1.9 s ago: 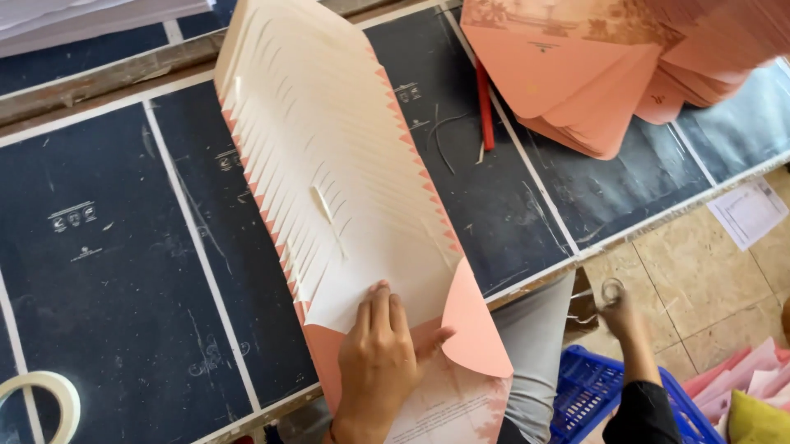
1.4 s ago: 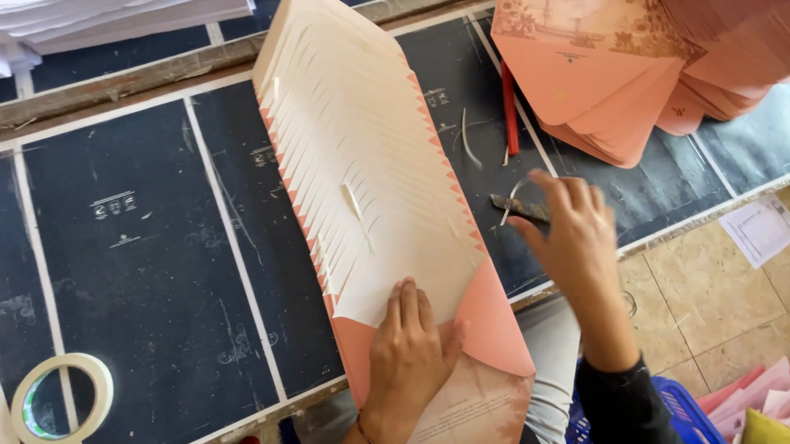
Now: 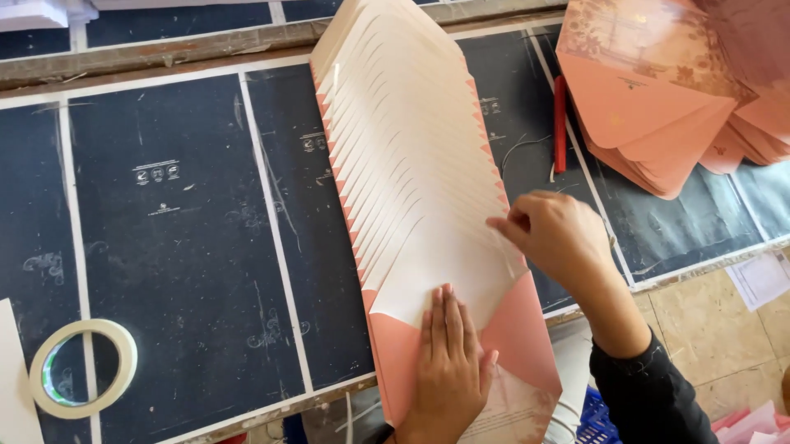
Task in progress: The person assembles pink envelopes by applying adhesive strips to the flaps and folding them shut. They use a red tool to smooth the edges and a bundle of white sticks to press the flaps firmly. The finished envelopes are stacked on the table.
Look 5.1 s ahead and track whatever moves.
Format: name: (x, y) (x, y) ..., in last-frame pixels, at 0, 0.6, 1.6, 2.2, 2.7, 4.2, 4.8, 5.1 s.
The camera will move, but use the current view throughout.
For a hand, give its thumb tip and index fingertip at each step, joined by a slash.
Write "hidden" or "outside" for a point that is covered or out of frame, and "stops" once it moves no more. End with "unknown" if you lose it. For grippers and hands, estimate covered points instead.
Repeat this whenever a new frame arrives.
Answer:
batch of pink envelopes: (432, 228) (431, 211) (431, 206) (434, 207) (436, 193) (565, 272) (536, 279) (547, 285)
white tape backing strip: hidden hidden outside (532, 3) (532, 3) hidden hidden hidden
left hand: (495, 348)/(462, 301) (497, 351)/(463, 299) (499, 332)/(461, 294) (505, 329)/(464, 289) (459, 301)/(464, 293) (495, 421)/(458, 314) (469, 396)/(431, 317) (497, 305)/(505, 288)
right hand: (489, 224)/(521, 239) (565, 179)/(561, 182) (462, 11)/outside (462, 61)/(463, 56) (490, 89)/(473, 64) (633, 287)/(615, 257) (481, 352)/(453, 313) (480, 352)/(457, 331)

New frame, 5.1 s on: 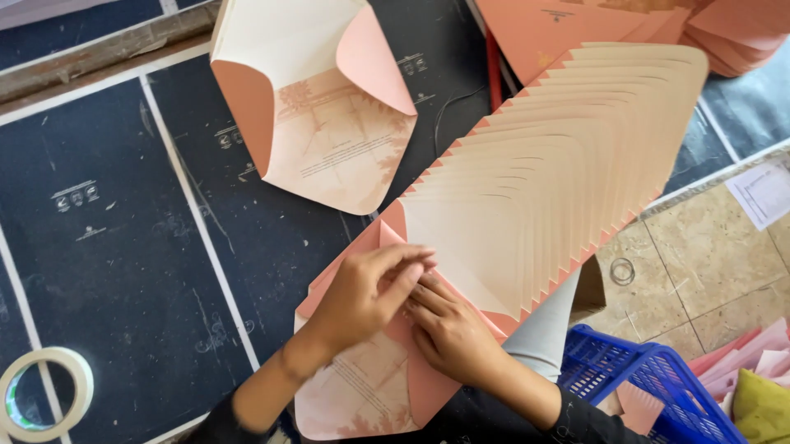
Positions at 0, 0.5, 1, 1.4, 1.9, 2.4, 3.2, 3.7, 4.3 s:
batch of pink envelopes: (475, 241) (481, 235) (479, 234) (483, 234) (479, 243) (484, 236) (484, 236) (486, 228) (490, 229)
left hand: (417, 269)/(431, 250) (464, 309)/(453, 270) (463, 312)/(447, 286) (446, 364)/(425, 314) (475, 317)/(458, 273) (466, 342)/(450, 300) (482, 329)/(471, 283) (472, 358)/(450, 315) (495, 307)/(480, 267)
right hand: (419, 315)/(395, 299) (541, 221)/(522, 200) (478, 255)/(443, 231) (424, 287)/(404, 250) (536, 212)/(522, 194) (458, 263)/(425, 229) (568, 212)/(537, 202) (430, 286)/(412, 251) (537, 206)/(512, 210)

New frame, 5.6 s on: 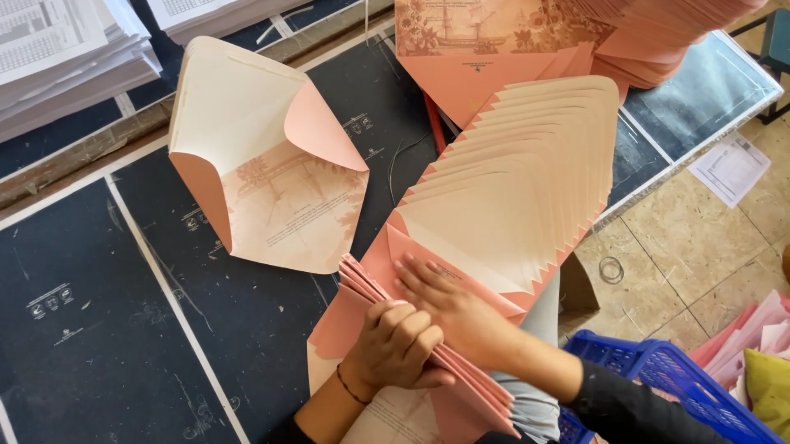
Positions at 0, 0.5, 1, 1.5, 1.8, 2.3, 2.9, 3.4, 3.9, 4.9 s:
batch of pink envelopes: (457, 259) (460, 260) (460, 259) (461, 263) (461, 267) (466, 264) (466, 262) (466, 267) (466, 266) (473, 277)
left hand: (454, 381)/(439, 328) (488, 334)/(465, 280) (475, 364)/(457, 303) (490, 326)/(469, 278) (486, 310)/(476, 265) (481, 346)/(466, 291) (497, 299)/(487, 256) (496, 295)/(484, 256) (493, 302)/(484, 257) (495, 313)/(483, 269)
right hand: (417, 313)/(397, 277) (533, 200)/(504, 196) (462, 254)/(426, 238) (488, 218)/(475, 199) (535, 196)/(504, 192) (444, 275)/(415, 262) (555, 193)/(530, 180) (517, 211)/(505, 211) (485, 244)/(434, 220) (613, 198)/(627, 175)

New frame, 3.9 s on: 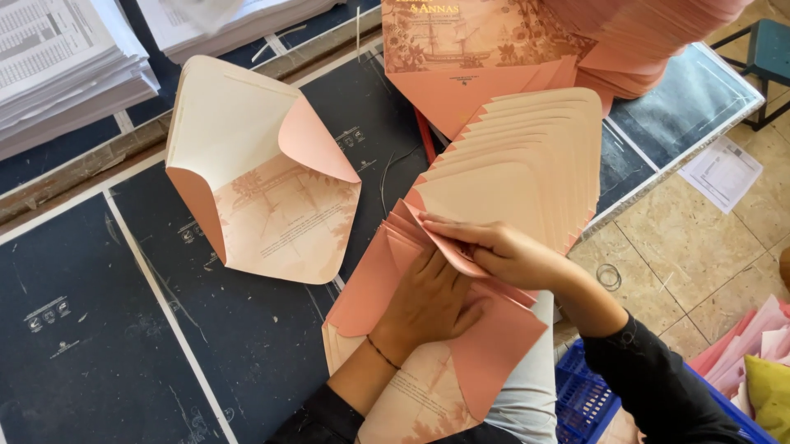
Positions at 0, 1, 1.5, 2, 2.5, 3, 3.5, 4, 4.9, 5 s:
batch of pink envelopes: (459, 269) (468, 280) (457, 300) (452, 299) (449, 301) (456, 293) stops
left hand: (487, 304)/(478, 260) (490, 315)/(477, 272) (483, 342)/(471, 301) (462, 382)/(452, 334) (486, 329)/(472, 287) (481, 339)/(470, 304) (498, 320)/(489, 281) (510, 314)/(499, 277) (509, 320)/(497, 290) (516, 310)/(500, 280)
right hand: (478, 247)/(427, 224) (604, 201)/(618, 178) (546, 226)/(524, 223) (451, 297)/(421, 264) (540, 233)/(520, 215) (469, 267)/(442, 242) (524, 230)/(508, 217) (578, 205)/(546, 193) (476, 261)/(450, 252) (516, 244)/(501, 229)

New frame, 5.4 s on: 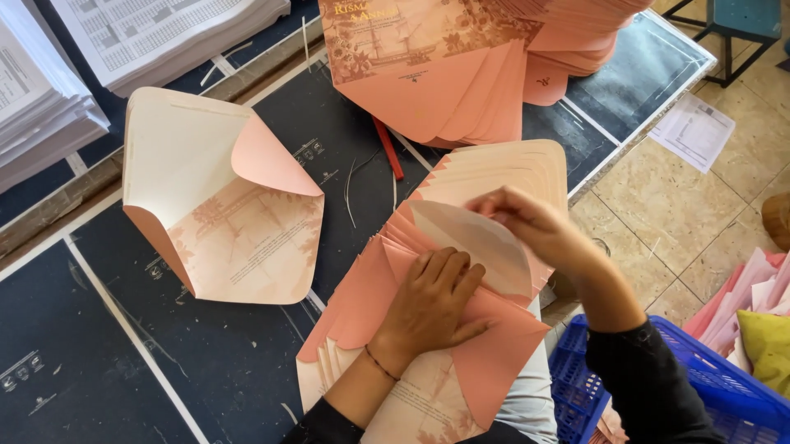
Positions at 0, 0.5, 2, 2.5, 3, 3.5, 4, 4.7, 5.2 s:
batch of pink envelopes: (434, 296) (433, 299) (440, 297) (443, 292) (443, 286) (442, 286) (448, 285) (447, 287) (444, 290)
left hand: (499, 322)/(473, 276) (485, 315)/(465, 285) (496, 297)/(487, 264) (505, 290)/(498, 253) (502, 299)/(489, 261) (505, 279)/(498, 245) (498, 292)/(494, 264) (526, 292)/(499, 251) (525, 269)/(505, 241)
right hand: (497, 215)/(483, 220) (433, 283)/(423, 257) (463, 251)/(450, 238) (536, 199)/(515, 196) (461, 246)/(440, 233) (548, 203)/(527, 196) (463, 248)/(439, 233) (499, 225)/(468, 201) (539, 186)/(532, 166)

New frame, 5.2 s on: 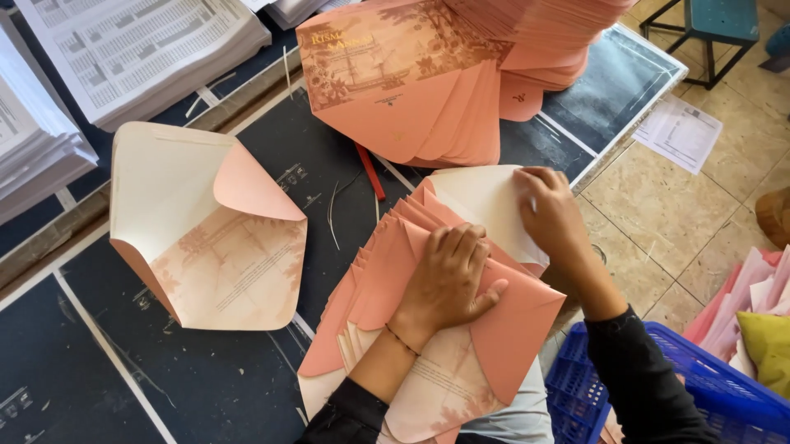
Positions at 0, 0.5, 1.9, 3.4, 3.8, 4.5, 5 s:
batch of pink envelopes: (430, 308) (431, 307) (433, 299) (383, 359) (391, 235) outside outside
left hand: (505, 285)/(485, 258) (502, 280)/(484, 250) (526, 288)/(498, 262) outside/(154, 421) (305, 432)/(283, 349) unknown
right hand: (520, 200)/(511, 181) (532, 201)/(511, 183) (491, 229)/(463, 201) (431, 360)/(424, 291) (458, 264)/(458, 224) outside/(191, 408) outside/(176, 384)

